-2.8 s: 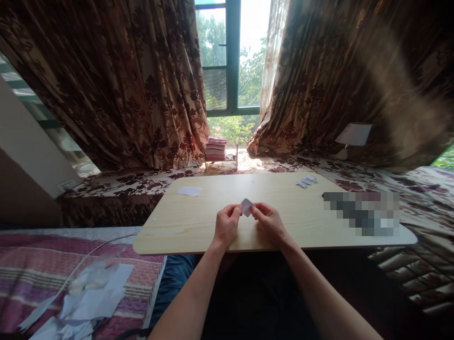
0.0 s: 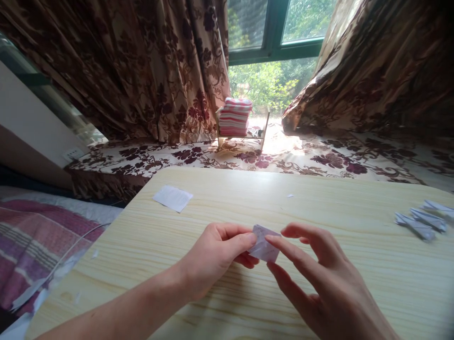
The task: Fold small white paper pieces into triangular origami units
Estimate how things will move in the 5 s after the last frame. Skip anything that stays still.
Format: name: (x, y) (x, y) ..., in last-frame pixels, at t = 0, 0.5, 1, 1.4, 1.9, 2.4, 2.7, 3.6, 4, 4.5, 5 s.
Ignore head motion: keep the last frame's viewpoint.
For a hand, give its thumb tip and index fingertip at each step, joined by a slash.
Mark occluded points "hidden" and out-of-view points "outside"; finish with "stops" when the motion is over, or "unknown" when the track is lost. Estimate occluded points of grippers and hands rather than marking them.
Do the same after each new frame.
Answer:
small folded white paper: (265, 244) (264, 244) (263, 243) (267, 246) (274, 260) (270, 274) (272, 261) (265, 248) (260, 252) stops
left hand: (263, 238)/(275, 247) (262, 238)/(274, 249) (263, 239)/(271, 250) (266, 243)/(271, 252) (276, 263)/(285, 273) (271, 255)/(263, 274) (268, 251)/(263, 263) (268, 244)/(275, 249) (267, 243)/(277, 256) (267, 243)/(275, 255) (273, 249)/(282, 254)
right hand: (283, 263)/(268, 240) (286, 261)/(273, 248) (284, 260)/(270, 245) (279, 258)/(276, 233) (276, 256)/(274, 270) (273, 259)/(277, 290) (281, 248)/(272, 257) (280, 260)/(272, 248) (282, 266)/(266, 260) (277, 259)/(270, 262) (278, 254)/(277, 266)

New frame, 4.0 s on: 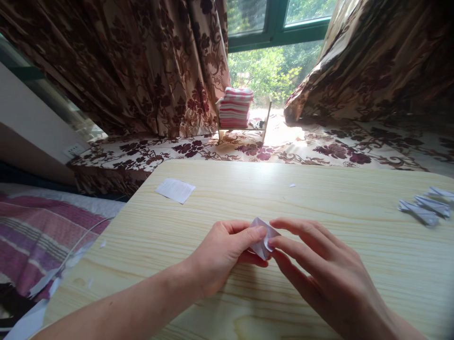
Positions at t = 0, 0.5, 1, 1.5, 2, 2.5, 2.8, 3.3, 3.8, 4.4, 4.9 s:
small folded white paper: (263, 238) (262, 236) (264, 238) (263, 238) (264, 236) (263, 237) (266, 240) (272, 233) (261, 233) (267, 241) (274, 235)
left hand: (270, 229)/(279, 241) (270, 229)/(278, 240) (275, 234)/(285, 239) (276, 239)/(279, 246) (276, 235)/(278, 241) (275, 237)/(278, 247) (278, 240)/(279, 250) (263, 224)/(261, 220) (276, 243)/(266, 262) (279, 256)/(274, 270) (265, 232)/(266, 257)
right hand: (285, 250)/(269, 245) (280, 244)/(273, 247) (280, 240)/(279, 250) (278, 236)/(279, 245) (284, 230)/(278, 244) (281, 231)/(277, 247) (281, 234)/(280, 250) (287, 227)/(284, 242) (281, 239)/(278, 234) (279, 244)/(275, 232) (287, 234)/(281, 217)

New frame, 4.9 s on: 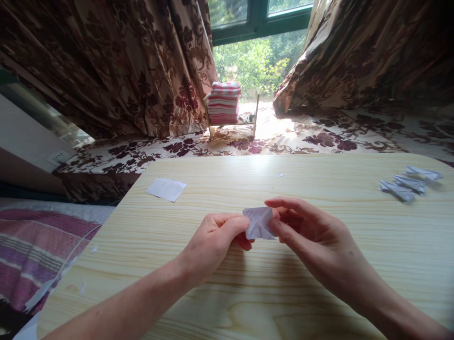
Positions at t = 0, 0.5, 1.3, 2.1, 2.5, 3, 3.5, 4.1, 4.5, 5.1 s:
small folded white paper: (259, 223) (254, 214) (255, 214) (251, 223) (248, 224) (252, 233) (253, 233) (255, 239) (253, 234) (251, 232)
left hand: (251, 221)/(253, 245) (249, 217)/(261, 233) (244, 210)/(257, 229) (258, 217)/(263, 232) (258, 224)/(262, 241) (264, 233)/(265, 251) (261, 234)/(267, 253) (259, 241)/(259, 256) (259, 238)/(260, 253) (260, 224)/(259, 246)
right hand: (271, 221)/(265, 205) (268, 226)/(266, 231) (271, 220)/(268, 227) (268, 228)/(267, 237) (268, 228)/(265, 237) (266, 231)/(260, 228) (266, 233)/(256, 220) (270, 233)/(264, 236) (274, 236)/(265, 241) (274, 230)/(266, 232)

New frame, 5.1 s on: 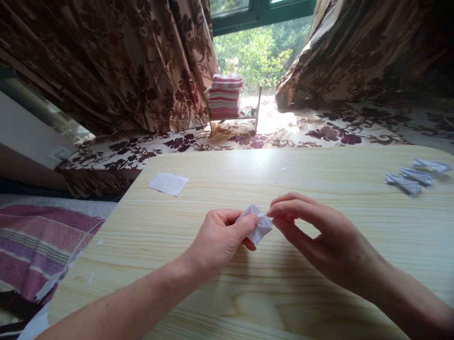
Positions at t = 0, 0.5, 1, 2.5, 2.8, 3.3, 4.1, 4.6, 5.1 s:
small folded white paper: (255, 224) (257, 219) (259, 228) (257, 223) (259, 225) (263, 233) (265, 233) (264, 233) (261, 231)
left hand: (265, 216)/(263, 237) (262, 212)/(264, 234) (269, 227)/(265, 246) (263, 214)/(273, 226) (267, 219)/(275, 234) (269, 231)/(266, 250) (265, 221)/(265, 239) (265, 220)/(267, 243) (264, 221)/(263, 242)
right hand: (279, 222)/(270, 224) (274, 217)/(273, 231) (276, 221)/(280, 235) (270, 218)/(270, 227) (266, 219)/(265, 228) (270, 217)/(275, 236) (271, 217)/(277, 236) (270, 216)/(275, 235) (269, 217)/(271, 233)

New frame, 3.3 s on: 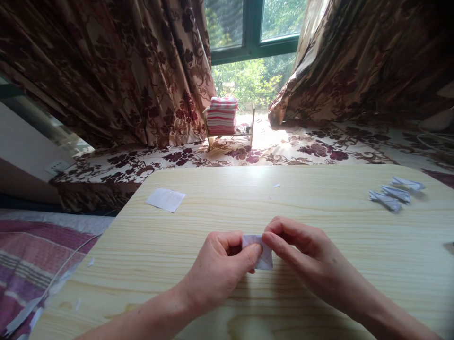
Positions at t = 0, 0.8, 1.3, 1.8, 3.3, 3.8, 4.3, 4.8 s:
small folded white paper: (258, 251) (259, 251) (258, 251) (256, 250) (255, 250) (253, 245) (257, 251) (250, 229)
left hand: (262, 249)/(261, 269) (259, 239)/(259, 257) (259, 239)/(261, 262) (258, 239)/(257, 260) (265, 246)/(265, 267) (263, 243)/(265, 262) (263, 248)/(258, 269) (254, 231)/(256, 246)
right hand: (263, 235)/(268, 255) (264, 236)/(270, 255) (263, 234)/(268, 253) (262, 236)/(264, 252) (269, 229)/(283, 257) (264, 236)/(262, 244) (263, 246)/(270, 259) (255, 242)/(262, 260)

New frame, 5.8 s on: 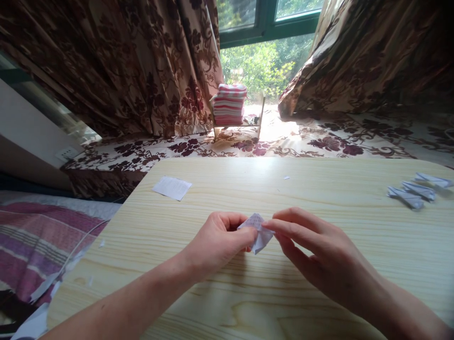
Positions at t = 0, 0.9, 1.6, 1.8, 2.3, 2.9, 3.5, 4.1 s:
small folded white paper: (256, 232) (259, 236) (262, 243) (259, 239) (262, 239) (260, 230) (259, 241) (264, 250)
left hand: (262, 234)/(262, 244) (266, 234)/(266, 248) (271, 242)/(273, 253) (269, 238)/(269, 254) (270, 238)/(268, 255) (269, 232)/(272, 245) (267, 246)/(268, 262) (272, 255)/(270, 266)
right hand: (284, 236)/(257, 225) (281, 235)/(267, 234) (273, 233)/(273, 243) (268, 233)/(270, 242) (271, 224)/(275, 243) (270, 223)/(277, 241) (271, 238)/(265, 239) (279, 238)/(272, 245)

